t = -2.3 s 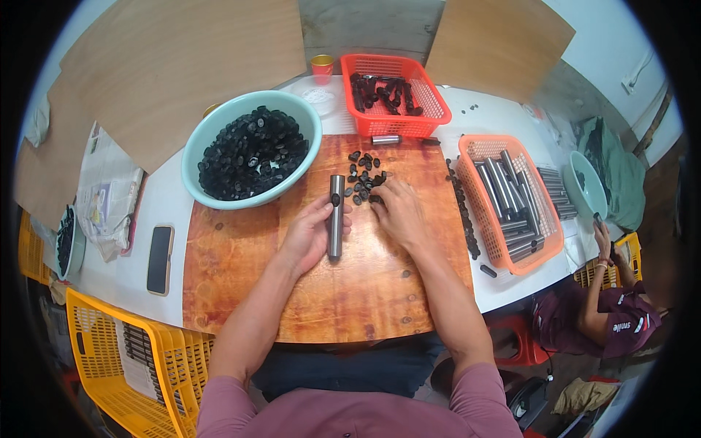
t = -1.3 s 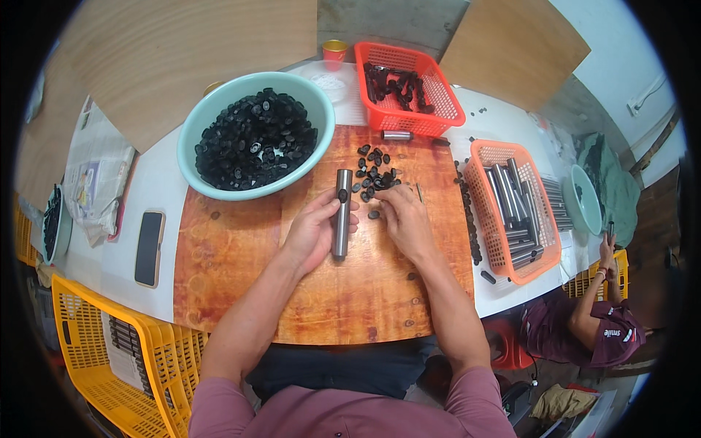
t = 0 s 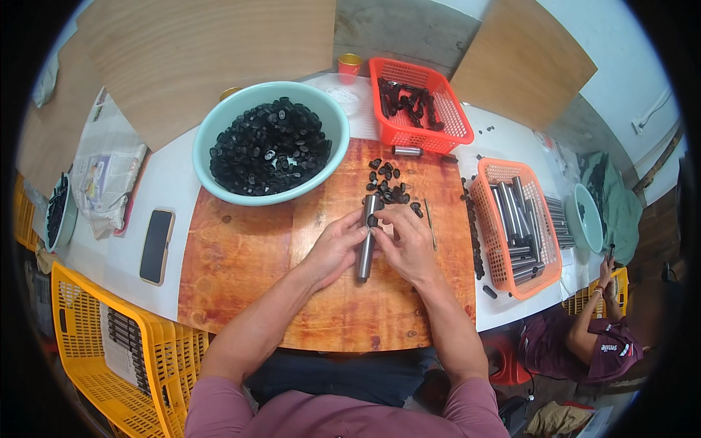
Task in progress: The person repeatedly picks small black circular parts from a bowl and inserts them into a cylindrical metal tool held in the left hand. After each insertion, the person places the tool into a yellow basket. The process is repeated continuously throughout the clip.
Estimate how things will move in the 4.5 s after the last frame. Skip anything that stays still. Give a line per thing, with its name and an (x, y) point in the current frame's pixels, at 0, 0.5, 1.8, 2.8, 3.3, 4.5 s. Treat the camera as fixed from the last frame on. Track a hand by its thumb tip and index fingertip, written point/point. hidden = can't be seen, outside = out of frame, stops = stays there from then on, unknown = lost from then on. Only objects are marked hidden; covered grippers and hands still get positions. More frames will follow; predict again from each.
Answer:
metal tube with side hole: (367, 238) (365, 238) (364, 233) (343, 248) (346, 250) (346, 256)
left hand: (368, 226)/(376, 209) (366, 224)/(376, 208) (371, 235)/(377, 235) (347, 256)/(351, 236) (351, 258)/(355, 241) (349, 265)/(348, 251)
right hand: (378, 228)/(379, 214) (378, 229)/(378, 216) (389, 216)/(386, 199) (368, 244)/(364, 232) (369, 247)/(367, 237) (353, 215)/(361, 218)

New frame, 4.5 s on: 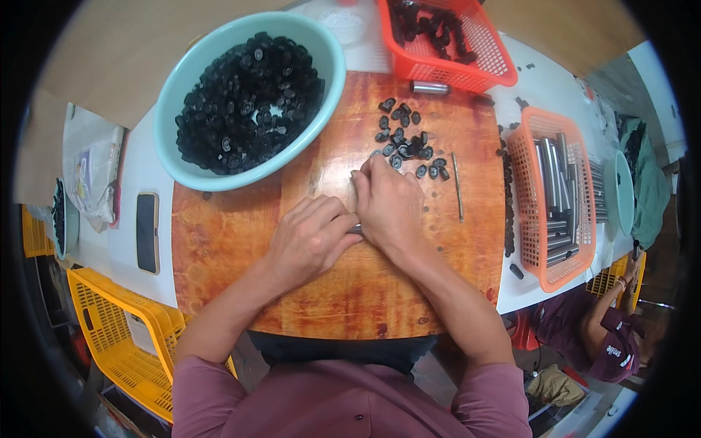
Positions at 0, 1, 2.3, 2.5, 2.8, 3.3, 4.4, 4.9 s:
metal tube with side hole: (350, 229) (357, 215) (153, 329) (155, 324) (158, 319) (155, 320) hidden hidden
left hand: (355, 238)/(353, 223) (365, 226)/(362, 200) (148, 327)/(149, 328) (150, 319)/(153, 322) (155, 318)/(157, 320) (155, 319)/(160, 323) (59, 263)/(58, 254) (321, 169)/(326, 163)
right hand: (360, 173)/(370, 176) (403, 153)/(392, 165) (442, 129)/(438, 138) (437, 135)/(435, 144) (433, 135)/(433, 144) (431, 137)/(431, 146) unknown

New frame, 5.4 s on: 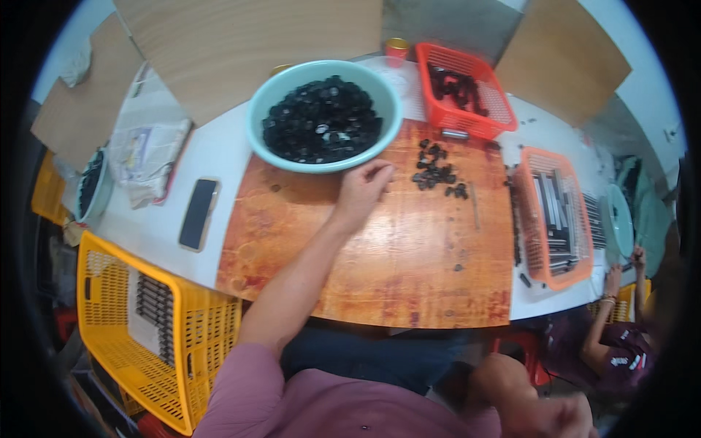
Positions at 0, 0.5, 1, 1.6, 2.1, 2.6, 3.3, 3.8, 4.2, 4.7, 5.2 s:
metal tube with side hole: hidden hidden hidden (543, 175) (415, 202) (406, 199) (405, 200) (403, 200) (404, 201) (407, 207) (411, 210)
small black oval button: hidden hidden hidden hidden hidden (425, 186) (423, 185) (424, 205) (429, 200) (417, 193) (419, 192)
left hand: (394, 170)/(398, 171) (394, 169)/(399, 170) (394, 172)/(398, 172) (400, 183)/(406, 178) (415, 193)/(424, 183) (408, 187)/(414, 183) (407, 191)/(412, 183) (407, 190)/(411, 183) (407, 190)/(411, 180) (411, 195)/(421, 184) (411, 196)/(421, 183)

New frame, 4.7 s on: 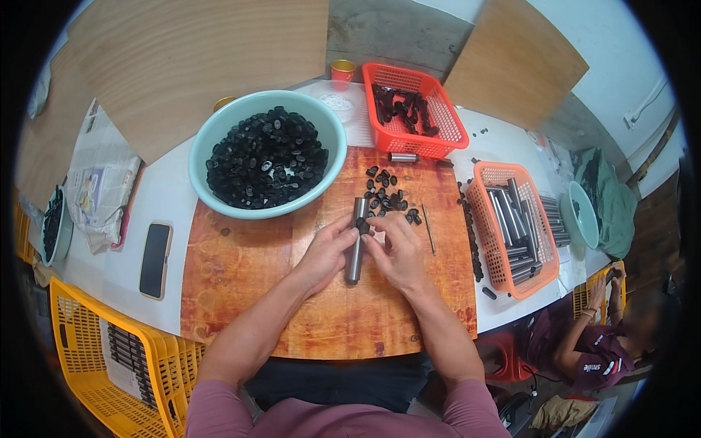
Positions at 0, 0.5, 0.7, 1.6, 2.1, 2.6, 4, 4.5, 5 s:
metal tube with side hole: (356, 241) (359, 242) (360, 242) (352, 260) (353, 257) (354, 247) (354, 251) (351, 256) (351, 256)
left hand: (358, 229)/(368, 215) (359, 230)/(368, 213) (359, 230)/(368, 214) (361, 235)/(370, 247) (365, 238)/(370, 251) (364, 249)/(364, 232) (358, 258)/(361, 243) stops
right hand: (369, 234)/(372, 221) (372, 234)/(373, 221) (373, 235)/(374, 222) (371, 229)/(370, 219) (377, 229)/(376, 215) (384, 223)/(377, 215) (379, 249)/(378, 241) (359, 223)/(363, 227) (357, 210)/(358, 221)

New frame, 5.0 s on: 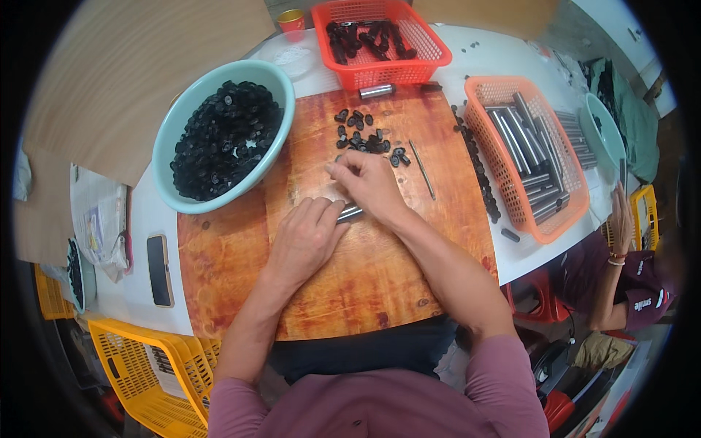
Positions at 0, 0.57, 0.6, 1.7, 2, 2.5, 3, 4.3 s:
metal tube with side hole: (335, 219) (298, 201) (298, 202) (309, 197) (309, 197) (316, 198) (324, 202) (322, 201)
small black oval button: hidden (339, 225) (339, 225) (336, 196) (336, 201) (340, 189) (324, 184) hidden
left hand: (344, 225)/(342, 208) (295, 181)/(310, 186) (294, 181)/(309, 185) (301, 181)/(316, 176) (301, 181)/(316, 176) (306, 184)/(322, 174) (317, 188)/(330, 169) (329, 202)/(334, 195)
right hand: (331, 165)/(338, 177) (348, 217)/(346, 203) (349, 225)/(347, 211) (346, 202)/(345, 186) (344, 205)/(348, 188) (344, 192)/(346, 180) (332, 191)/(330, 176) (343, 170)/(338, 161)

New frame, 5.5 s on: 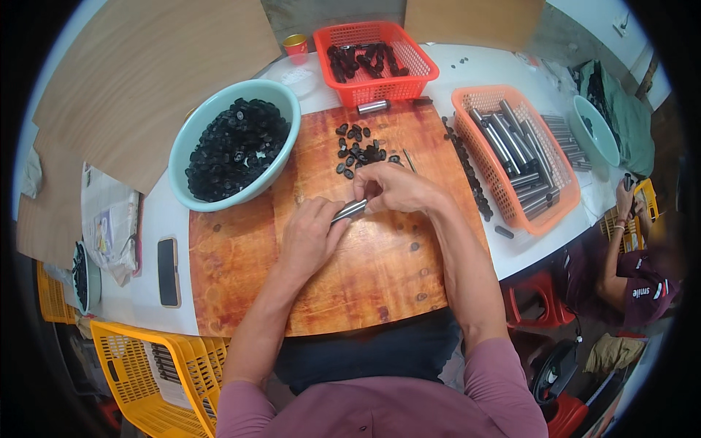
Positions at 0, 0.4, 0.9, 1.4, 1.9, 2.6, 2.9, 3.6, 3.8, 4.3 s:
metal tube with side hole: (337, 217) (342, 213) (338, 210) (325, 226) (325, 225) (326, 229) (331, 231) (323, 209) (306, 237) (304, 253)
left hand: (347, 223)/(343, 208) (349, 220)/(344, 206) (344, 217)/(340, 201) (333, 231)/(328, 217) (329, 232)/(329, 218) (337, 233)/(333, 219) (339, 236)/(335, 223) (331, 206)/(329, 194) (303, 210)/(321, 214) (312, 251)/(316, 236)
right hand: (370, 209)/(364, 198) (353, 192)/(356, 191) (350, 188)/(355, 189) (341, 207)/(347, 206) (340, 207)/(345, 207) (325, 180)/(335, 186) (328, 184)/(338, 189) (360, 152)/(352, 173) (352, 155)/(348, 177) (346, 160)/(347, 180)

